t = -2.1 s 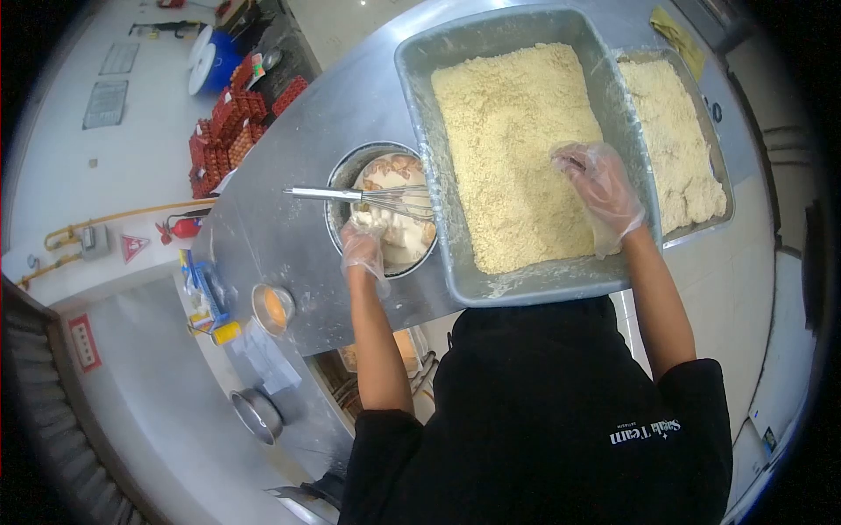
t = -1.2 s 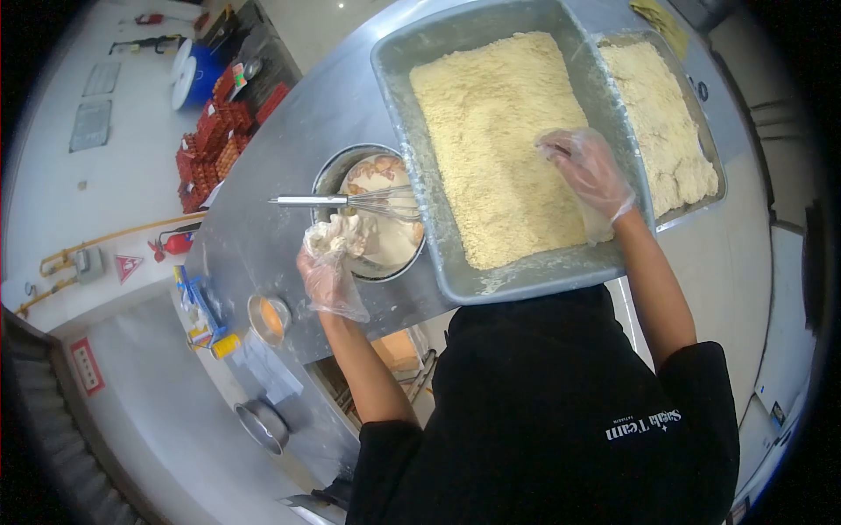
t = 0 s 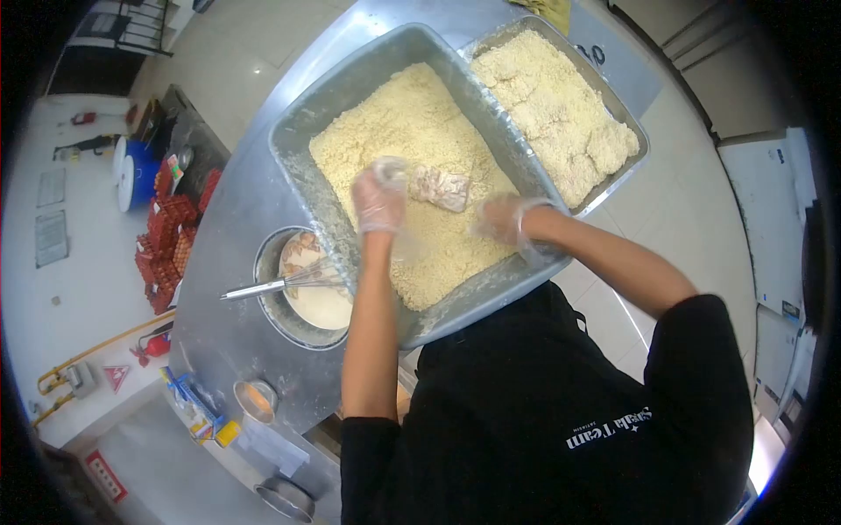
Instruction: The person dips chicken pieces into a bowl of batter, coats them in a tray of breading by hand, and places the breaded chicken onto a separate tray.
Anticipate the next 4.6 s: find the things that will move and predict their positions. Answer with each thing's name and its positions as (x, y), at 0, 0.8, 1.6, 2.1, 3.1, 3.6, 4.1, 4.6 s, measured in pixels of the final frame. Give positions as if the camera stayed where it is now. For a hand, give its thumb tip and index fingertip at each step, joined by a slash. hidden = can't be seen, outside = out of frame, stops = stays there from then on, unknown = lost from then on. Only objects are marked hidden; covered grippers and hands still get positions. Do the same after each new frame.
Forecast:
chicken piece: (440, 189) hidden hidden (400, 185) (392, 182) (397, 174) (403, 166) (429, 210)
left hand: (397, 176)/(398, 167) (304, 318)/(300, 311) (315, 315)/(308, 307) (316, 310)/(309, 307) (319, 312)/(310, 305) (322, 314)/(314, 307) (313, 308)/(311, 306) (315, 309)/(309, 305)
right hand: (470, 232)/(482, 223) (446, 200)/(424, 192) (419, 201)/(428, 173) (416, 197)/(414, 171) (355, 169)/(359, 156) (359, 180)/(351, 159) (409, 165)/(408, 139) (394, 178)/(404, 162)

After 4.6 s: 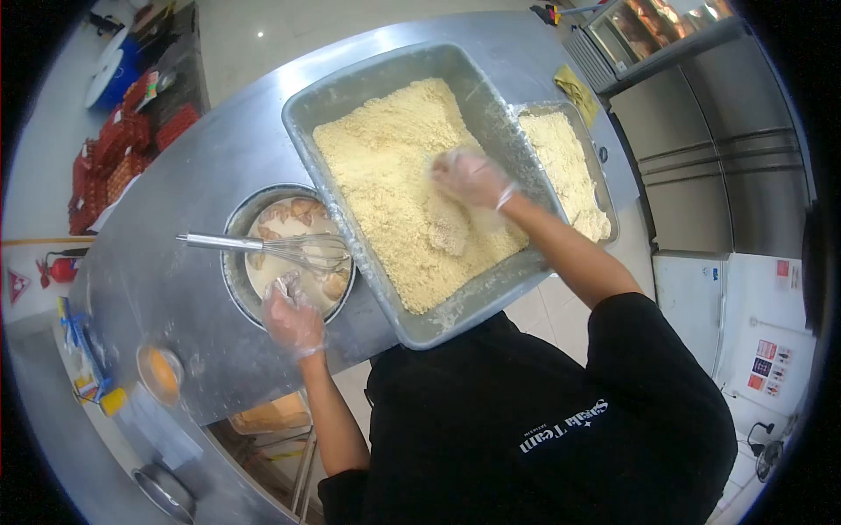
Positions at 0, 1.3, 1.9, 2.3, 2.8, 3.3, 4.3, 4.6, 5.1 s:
chicken piece: (448, 226) hidden hidden hidden (456, 167) hidden hidden (444, 187) (530, 125)
right hand: (433, 184)/(439, 174) (355, 124)/(357, 138) (428, 209)/(425, 188) (409, 190)/(419, 162) (461, 181)/(473, 153) (402, 174)/(404, 157) (393, 201)/(387, 163) (428, 188)/(438, 170) (533, 133)/(535, 108)

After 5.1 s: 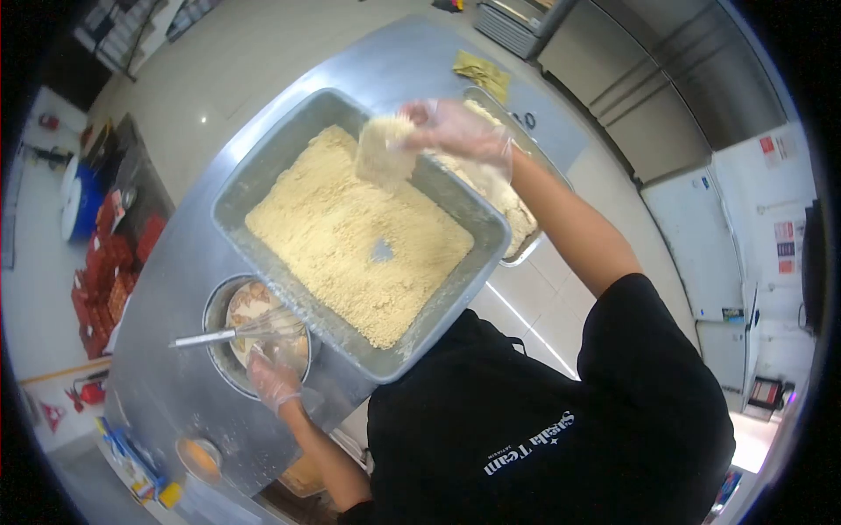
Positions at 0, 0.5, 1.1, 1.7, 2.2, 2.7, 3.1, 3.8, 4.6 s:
chicken piece: (384, 148) (535, 129) (527, 169) stops
chicken piece: hidden hidden hidden (252, 352) (253, 362) (268, 360) (267, 356) (248, 362) (238, 363)
left hand: (277, 353)/(261, 348) (272, 357)/(252, 344) (278, 355)/(262, 344) (254, 363)/(244, 347) (247, 361)/(232, 354) (268, 357)/(257, 352) (272, 357)/(264, 346) (246, 365)/(237, 353) (239, 362)/(226, 347)
right hand: (396, 152)/(401, 122) (540, 124)/(541, 119) (546, 154)/(540, 157) (504, 135)/(504, 129) (392, 212)/(380, 207) (387, 216)/(383, 211) (387, 214)/(388, 208) (385, 212)/(386, 205) (335, 188)/(333, 179)

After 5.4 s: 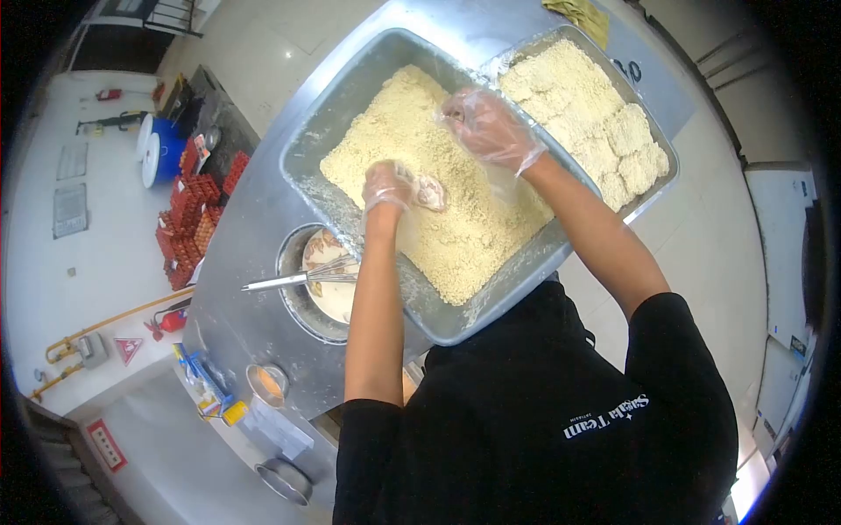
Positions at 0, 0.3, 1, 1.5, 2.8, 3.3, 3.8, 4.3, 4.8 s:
chicken piece: (426, 192) (428, 196) (408, 193) hidden (418, 198) (403, 213) (398, 219) (394, 224) (394, 224)
left hand: (402, 178)/(397, 178) (420, 184)/(416, 178) (266, 269)/(263, 265) (321, 296)/(307, 298) stops
right hand: (443, 121)/(444, 114) (435, 135)/(440, 128) (406, 252)/(422, 250) (371, 213)/(347, 185) (393, 204)/(408, 170) (386, 195)/(393, 163) (382, 222)/(373, 190) (374, 197)/(369, 176) (358, 178)/(360, 173)

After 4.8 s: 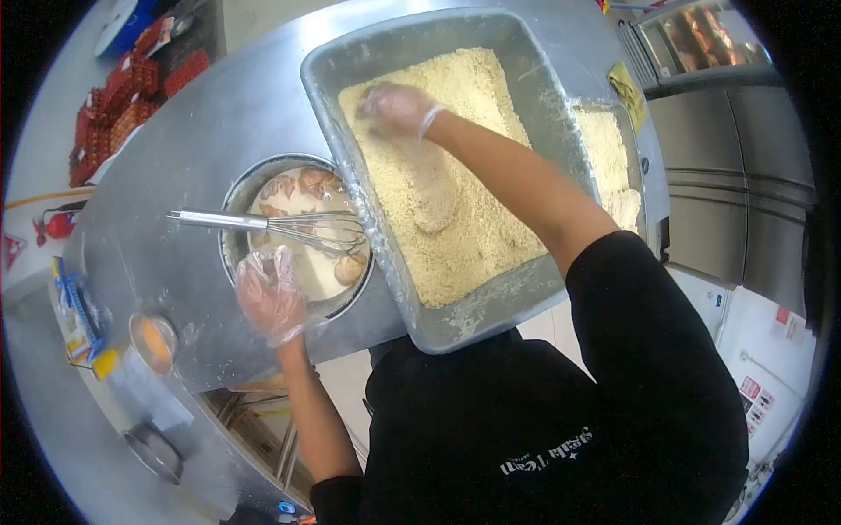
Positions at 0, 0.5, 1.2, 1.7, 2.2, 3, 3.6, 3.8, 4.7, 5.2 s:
chicken piece: (432, 196) (432, 184) (432, 172) (414, 145) (414, 145) hidden hidden (410, 117) (420, 186) (420, 186)
right hand: (375, 128)/(376, 123) (419, 219)/(411, 190) (431, 191)/(436, 165) (424, 231)/(432, 217) (434, 169)/(427, 178) (382, 156)/(363, 125) (365, 147)/(361, 125) (396, 127)/(409, 116) (401, 222)/(400, 202) (436, 265)/(434, 251)

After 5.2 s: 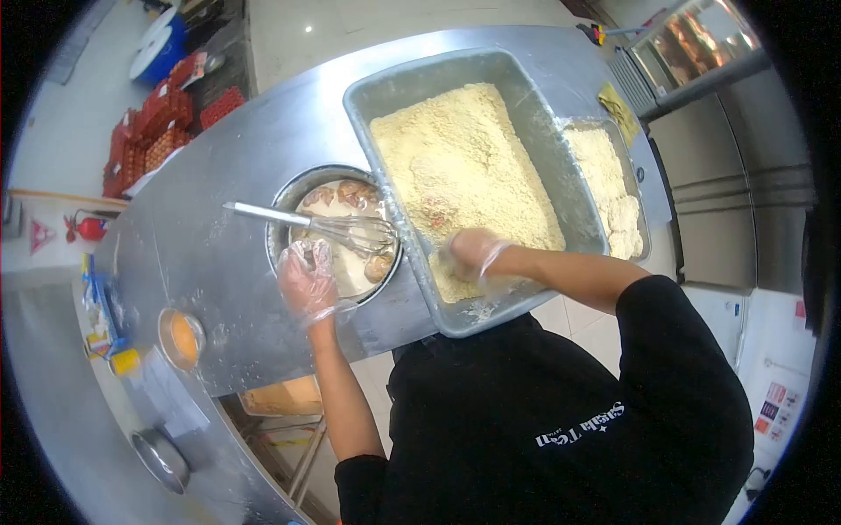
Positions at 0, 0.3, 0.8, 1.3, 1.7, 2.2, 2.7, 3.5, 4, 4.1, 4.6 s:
chicken piece: (435, 193) (434, 187) (433, 179) (432, 172) (441, 173) (477, 161) (514, 151) (621, 189) stops
left hand: (324, 246)/(303, 246) (319, 248)/(299, 251) (323, 247)/(304, 248) (318, 247)/(299, 248) (320, 245)/(302, 248) (323, 246)/(307, 250) (334, 251)/(311, 242) (308, 255)/(303, 234) (288, 243)/(285, 238) (306, 242)/(303, 237) (304, 258)/(296, 235)
right hand: (455, 265)/(452, 255) (435, 197)/(417, 183) (404, 182)/(406, 150) (428, 188)/(439, 172) (431, 153)/(443, 133) (408, 178)/(414, 154) (505, 166)/(502, 137) (626, 180)/(627, 183) (634, 175)/(631, 178) (636, 165)/(631, 164) (540, 167)/(533, 164)

